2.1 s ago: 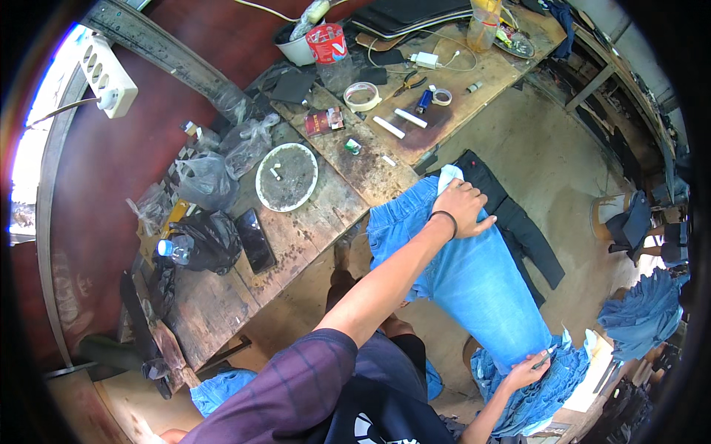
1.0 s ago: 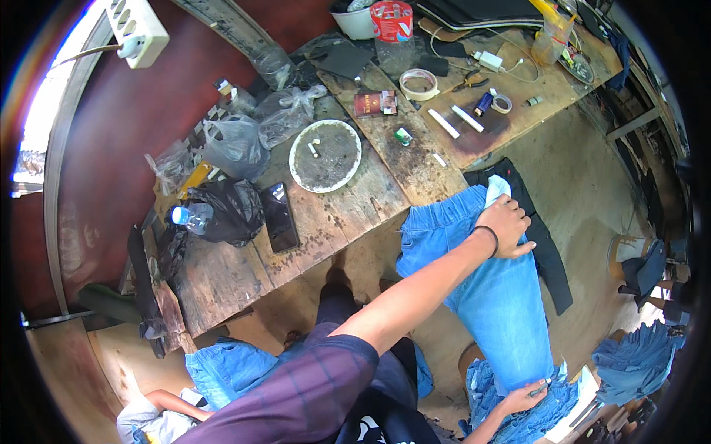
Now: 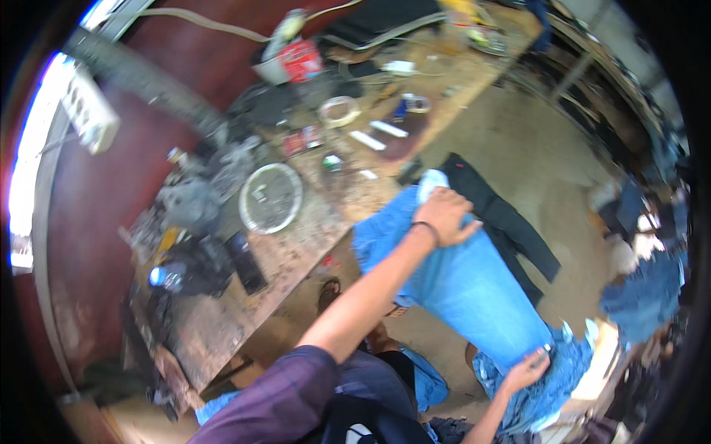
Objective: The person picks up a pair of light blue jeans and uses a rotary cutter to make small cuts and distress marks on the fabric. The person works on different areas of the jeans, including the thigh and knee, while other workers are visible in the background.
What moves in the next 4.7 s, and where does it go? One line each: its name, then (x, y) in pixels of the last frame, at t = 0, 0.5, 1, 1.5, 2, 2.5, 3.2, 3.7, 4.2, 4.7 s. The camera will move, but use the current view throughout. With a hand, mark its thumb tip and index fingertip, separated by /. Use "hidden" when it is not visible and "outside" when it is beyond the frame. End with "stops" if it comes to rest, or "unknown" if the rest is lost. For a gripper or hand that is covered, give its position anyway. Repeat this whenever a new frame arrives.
light blue jeans: (461, 280) (466, 286) stops
gray-handled cutter: (540, 357) (516, 360) (504, 358) (484, 360) (495, 367) (476, 336) (476, 324) stops
left hand: (476, 225)/(465, 211) (445, 278)/(457, 244) (518, 299)/(499, 280) (515, 288)/(495, 276) (521, 279)/(500, 269) (514, 295)/(493, 282) (517, 291)/(501, 280) stops
right hand: (542, 350)/(542, 350) (513, 357)/(522, 354) (500, 359)/(499, 356) (481, 358)/(484, 354) (491, 361)/(495, 358) (471, 333)/(488, 328) (469, 321)/(489, 314) (472, 319)/(491, 312) stops

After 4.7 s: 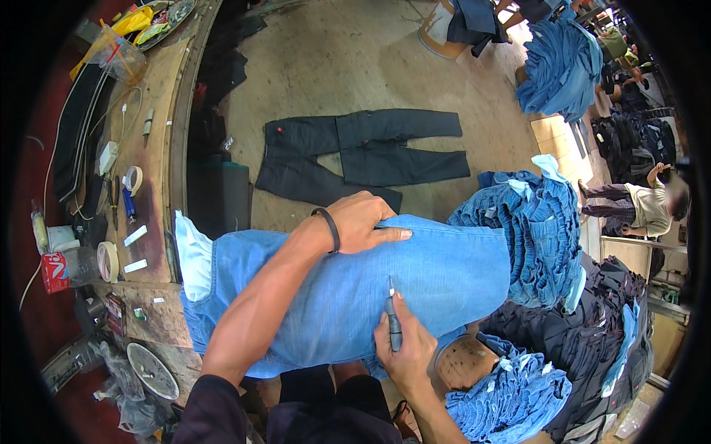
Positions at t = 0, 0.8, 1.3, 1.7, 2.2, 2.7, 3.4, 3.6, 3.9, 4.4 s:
gray-handled cutter: (394, 320) (393, 352) (402, 318) (400, 317) (398, 341) (399, 358) (398, 336) (398, 353) (404, 336) (400, 334)
right hand: (386, 316)/(398, 293) (385, 350)/(397, 329) (393, 317)/(409, 296) (391, 312)/(404, 287) (389, 336)/(402, 314) (391, 348)/(406, 329) (390, 332)/(402, 309) (388, 350)/(401, 329) (393, 331)/(409, 310) (392, 331)/(404, 308)

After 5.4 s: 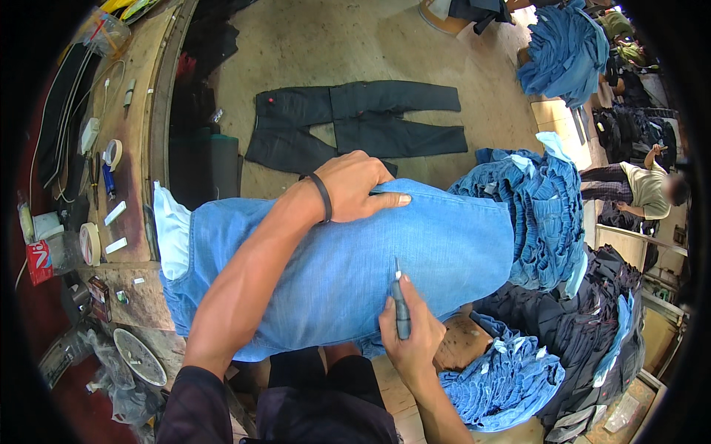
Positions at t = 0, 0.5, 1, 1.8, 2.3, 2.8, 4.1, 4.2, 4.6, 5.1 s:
light blue jeans: (341, 271) (344, 270) (342, 271) (343, 271) (341, 271) (344, 270) (338, 251) stops
gray-handled cutter: (400, 305) (398, 339) (405, 294) (398, 338) (408, 294) (402, 335) (399, 297) (398, 296) (394, 295) (413, 295)
left hand: (407, 203)/(379, 199) (407, 203)/(378, 199) (405, 202)/(379, 199) (405, 200)/(374, 199) (404, 203)/(377, 201) (403, 202)/(376, 201) (364, 287)/(363, 274) (363, 287)/(362, 274) (366, 281)/(365, 272) (359, 282)/(360, 274)
right hand: (391, 302)/(405, 278) (388, 333)/(405, 311) (396, 288)/(412, 263) (390, 334)/(404, 311) (397, 288)/(413, 262) (393, 330)/(408, 307) (388, 291)/(390, 273) (387, 289)/(388, 272) (384, 283)/(383, 273) (395, 279)/(396, 276)

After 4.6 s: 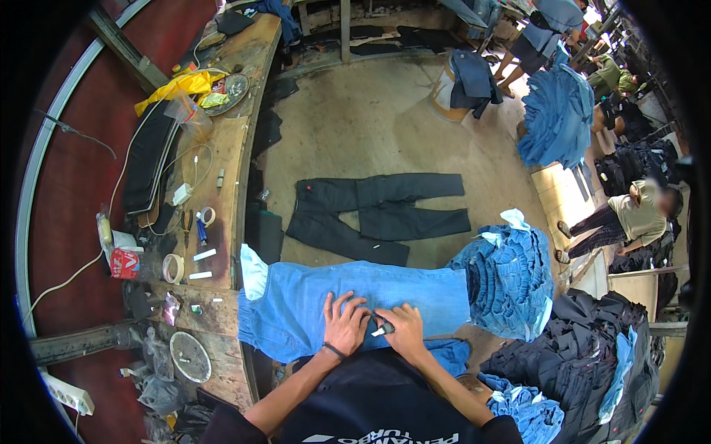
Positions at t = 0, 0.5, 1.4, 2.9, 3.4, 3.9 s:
light blue jeans: (353, 295) (353, 297) (356, 304) (353, 307) (337, 311) (349, 304)
gray-handled cutter: (384, 327) (396, 327) (410, 326) (411, 322) (393, 313) (401, 328)
left hand: (367, 318)/(367, 313) (362, 317)/(363, 311) (387, 326)/(377, 334) (314, 333)/(314, 329) (269, 287)/(278, 283) (328, 319)/(335, 322)
right hand: (378, 320)/(377, 313) (385, 317)/(386, 315) (397, 318)/(397, 330) (397, 314)/(397, 328) (375, 307)/(379, 320) (384, 318)/(388, 334)

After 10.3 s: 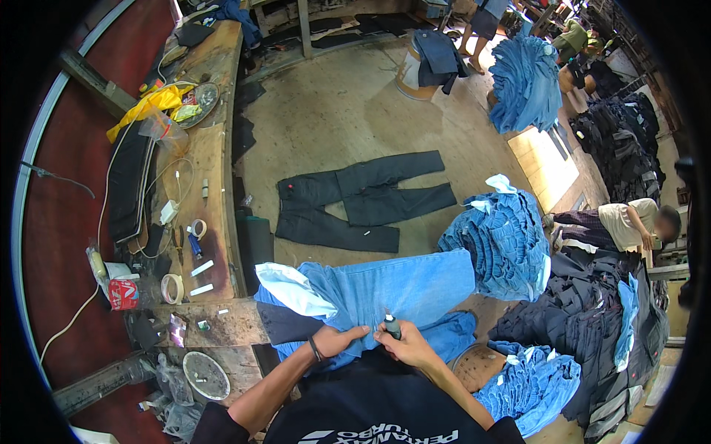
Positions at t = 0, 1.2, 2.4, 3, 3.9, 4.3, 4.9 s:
gray-handled cutter: (392, 325) (394, 311) (394, 312) (395, 306) (391, 317) (390, 317) (386, 323)
right hand: (375, 334)/(378, 342) (376, 318)/(378, 323) (378, 319)/(378, 325) (379, 314)/(381, 318) (374, 327)/(382, 336) (374, 327)/(381, 332) (374, 333)/(381, 340)

